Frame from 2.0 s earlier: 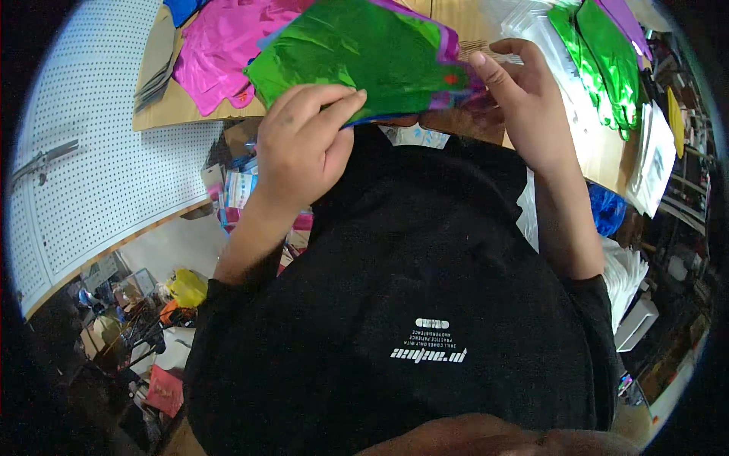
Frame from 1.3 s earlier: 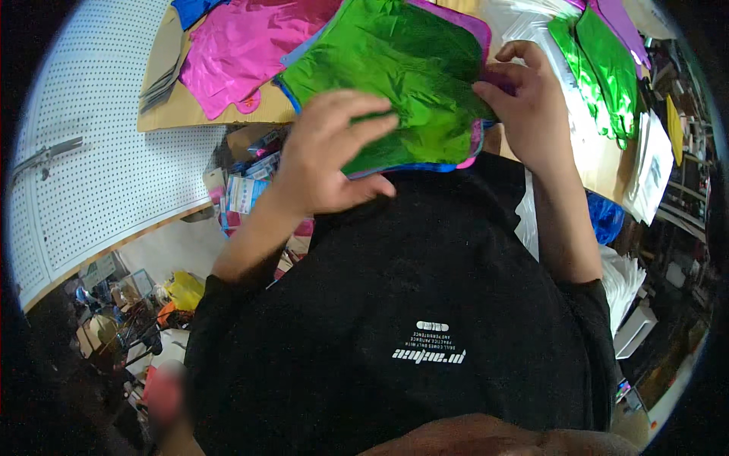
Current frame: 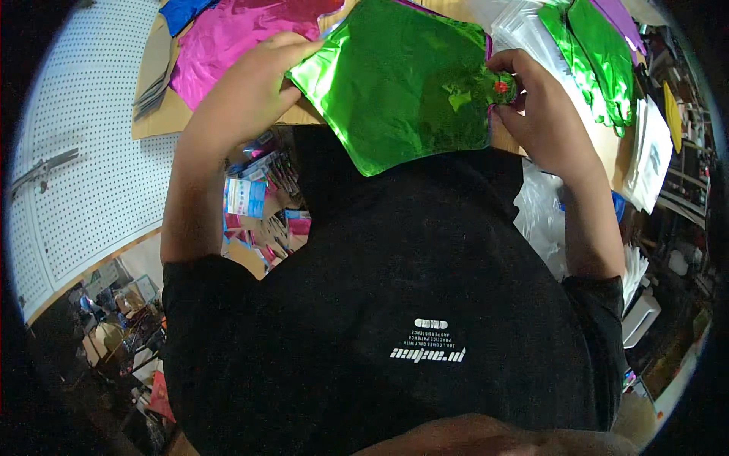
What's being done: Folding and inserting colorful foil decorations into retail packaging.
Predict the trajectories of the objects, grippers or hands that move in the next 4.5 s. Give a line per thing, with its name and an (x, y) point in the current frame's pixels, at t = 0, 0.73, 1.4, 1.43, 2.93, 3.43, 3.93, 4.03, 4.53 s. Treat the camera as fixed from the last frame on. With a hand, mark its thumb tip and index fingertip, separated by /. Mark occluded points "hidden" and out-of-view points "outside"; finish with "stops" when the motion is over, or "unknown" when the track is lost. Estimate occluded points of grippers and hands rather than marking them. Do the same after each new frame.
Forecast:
left hand: (299, 86)/(321, 41) (313, 65)/(314, 26) (302, 102)/(318, 62) (300, 100)/(315, 63) (296, 95)/(304, 75) (291, 94)/(298, 78) (296, 93)/(300, 80) (297, 90)/(304, 73) (366, 22)/(356, 21)
right hand: (508, 103)/(497, 62) (514, 77)/(514, 67) (514, 113)/(501, 76) (515, 113)/(502, 76) (514, 121)/(503, 74) (512, 104)/(508, 73) (511, 104)/(510, 79) (513, 101)/(513, 79) (520, 92)/(518, 69)

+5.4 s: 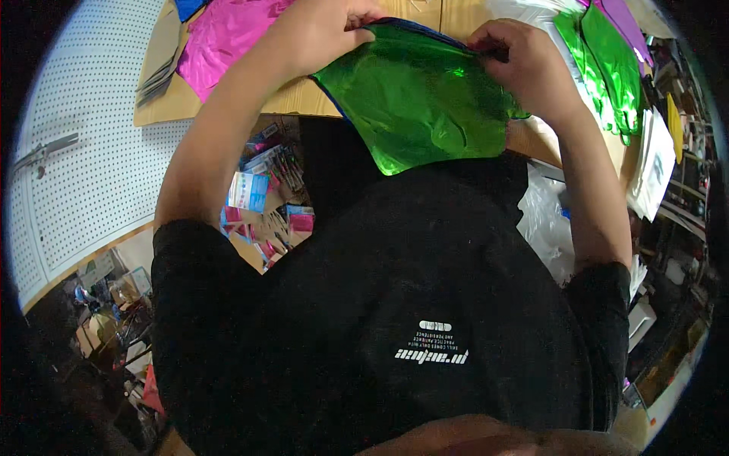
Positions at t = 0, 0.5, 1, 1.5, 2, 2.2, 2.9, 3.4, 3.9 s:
stack of green and pink star foil balloons: (417, 91) (420, 95) (424, 100) (408, 104) (400, 81) (400, 79) (419, 76) (416, 77) (427, 81)
left hand: (387, 34)/(390, 18) (358, 51)/(376, 43) (359, 74)/(391, 70) (366, 69)/(392, 68) (369, 88)/(389, 70) (375, 120)/(392, 73) (395, 62)/(372, 63) (375, 55)/(359, 48) (426, 94)/(428, 36)
right hand: (489, 61)/(478, 42) (506, 87)/(488, 68) (504, 90)/(487, 73) (443, 137)/(404, 86) (449, 103)/(435, 85) (448, 97)/(440, 82) (468, 76)/(475, 63) (464, 78)/(471, 60) (463, 111)/(463, 63)

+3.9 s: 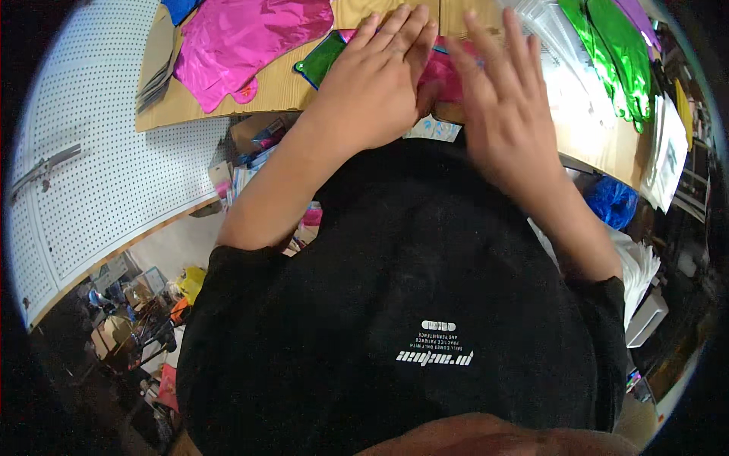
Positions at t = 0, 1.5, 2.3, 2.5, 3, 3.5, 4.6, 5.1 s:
stack of green and pink star foil balloons: (427, 68) (440, 44) (453, 84) (452, 96) (451, 113) (457, 93) (455, 91) (450, 63)
left hand: (428, 82)/(425, 21) (425, 5)/outside (430, 60)/(441, 65) (420, 63)/(440, 61) (410, 53)/(442, 48) (447, 55)/(454, 57) (442, 53)/(448, 56) (391, 35)/(404, 35)
right hand: (468, 99)/(464, 47) (480, 43)/(474, 10) (475, 73)/(466, 52) (487, 79)/(483, 65) (496, 76)/(486, 85) (518, 54)/(503, 37) (490, 42)/(479, 43) (477, 68)/(472, 51)

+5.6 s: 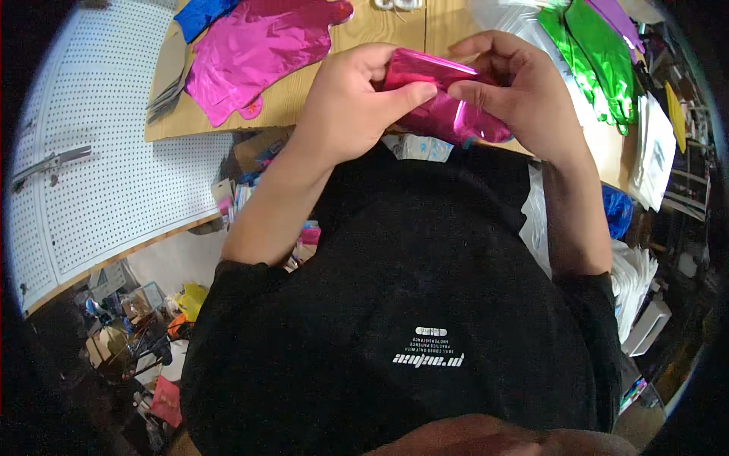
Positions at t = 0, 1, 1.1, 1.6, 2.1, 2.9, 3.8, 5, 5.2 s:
stack of green and pink star foil balloons: (442, 97) (450, 101) (449, 103) (449, 136) (454, 126) (445, 110) (461, 59) (460, 106) (450, 120)
left hand: (429, 90)/(426, 74) (432, 85)/(436, 88) (430, 88)/(434, 90) (408, 100)/(432, 101) (439, 92)/(449, 87) (430, 87)/(440, 81) (412, 77)/(397, 59) (445, 124)/(441, 118) (428, 140)/(421, 133)
right hand: (459, 94)/(455, 66) (471, 109)/(474, 100) (478, 106)/(480, 100) (488, 109)/(484, 98) (492, 108)/(488, 111) (467, 88)/(462, 79) (481, 97)/(484, 83) (471, 99)/(459, 85) (462, 111)/(449, 95)

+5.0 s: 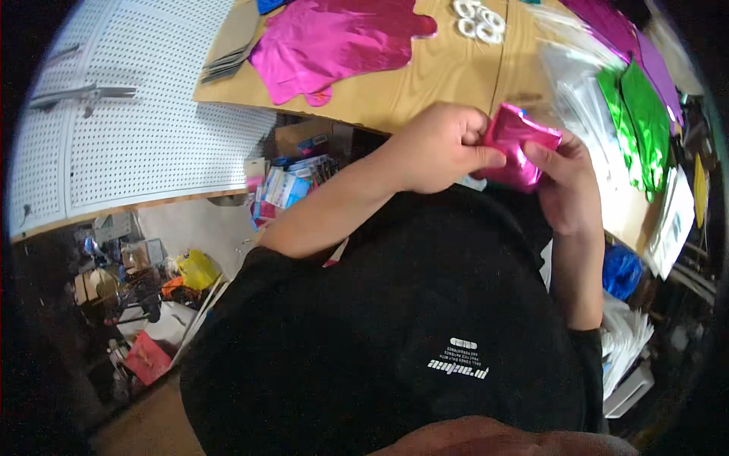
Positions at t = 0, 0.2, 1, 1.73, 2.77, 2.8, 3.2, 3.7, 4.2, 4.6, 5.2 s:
stack of green and pink star foil balloons: (518, 146) (506, 156) (526, 126) (537, 133) (391, 97) (391, 97) (439, 133) (469, 134) (487, 134) (505, 148) (525, 159)
cardboard packaging card with blue flap: (233, 36) (233, 36) (236, 26) (323, 40) (421, 92) (421, 91) (456, 120) (455, 121) (474, 116) (498, 130) (511, 141)
left hand: (502, 159)/(498, 152) (482, 170)/(477, 161) (241, 49)/(242, 41) (335, 73)/(338, 66) (383, 101)/(385, 80) (383, 102)/(387, 82) (426, 134)/(433, 123) (461, 136)/(462, 124) (482, 137)/(473, 126) (493, 140)/(467, 90) (508, 172)/(497, 121)
right hand: (531, 142)/(522, 126) (520, 151)/(511, 133) (547, 122)/(543, 110) (558, 131)/(553, 117) (470, 149)/(452, 120) (467, 154)/(447, 127) (511, 140)/(508, 144) (510, 136)/(523, 114) (509, 141)/(512, 134) (524, 159)/(529, 139) (541, 173)/(543, 151)

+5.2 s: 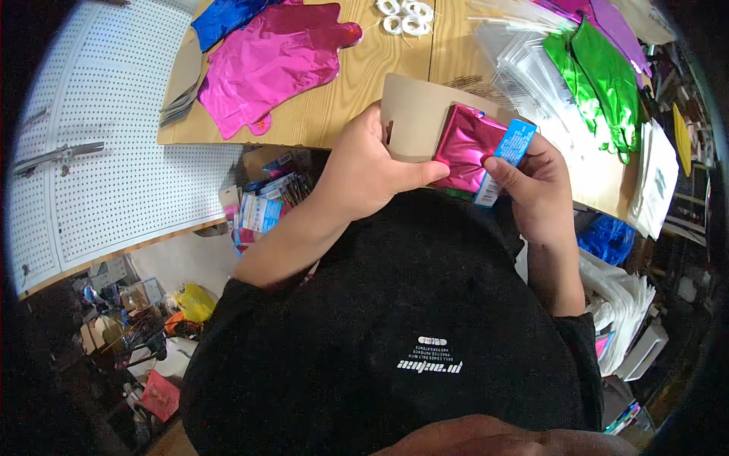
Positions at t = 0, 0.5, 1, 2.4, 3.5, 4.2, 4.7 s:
stack of green and pink star foil balloons: (468, 149) (485, 136) (484, 131) (477, 125) (480, 144) (484, 145) (488, 146)
cardboard packaging card with blue flap: (450, 133) (466, 124) (468, 119) (460, 115) (475, 125) stops
small white ribbon coil: (388, 6) (388, 6) (388, 2) (364, 5) (456, 113) hidden hidden
left hand: (448, 167)/(432, 115) outside outside outside (445, 109)/(457, 89) (473, 136)/(478, 89) (478, 136)/(481, 96)
right hand: (490, 160)/(489, 136) (503, 147)/(503, 123) (503, 142)/(502, 119) (497, 134)/(497, 113) (501, 156)/(505, 127) (498, 156)/(504, 129) (499, 158)/(508, 134)

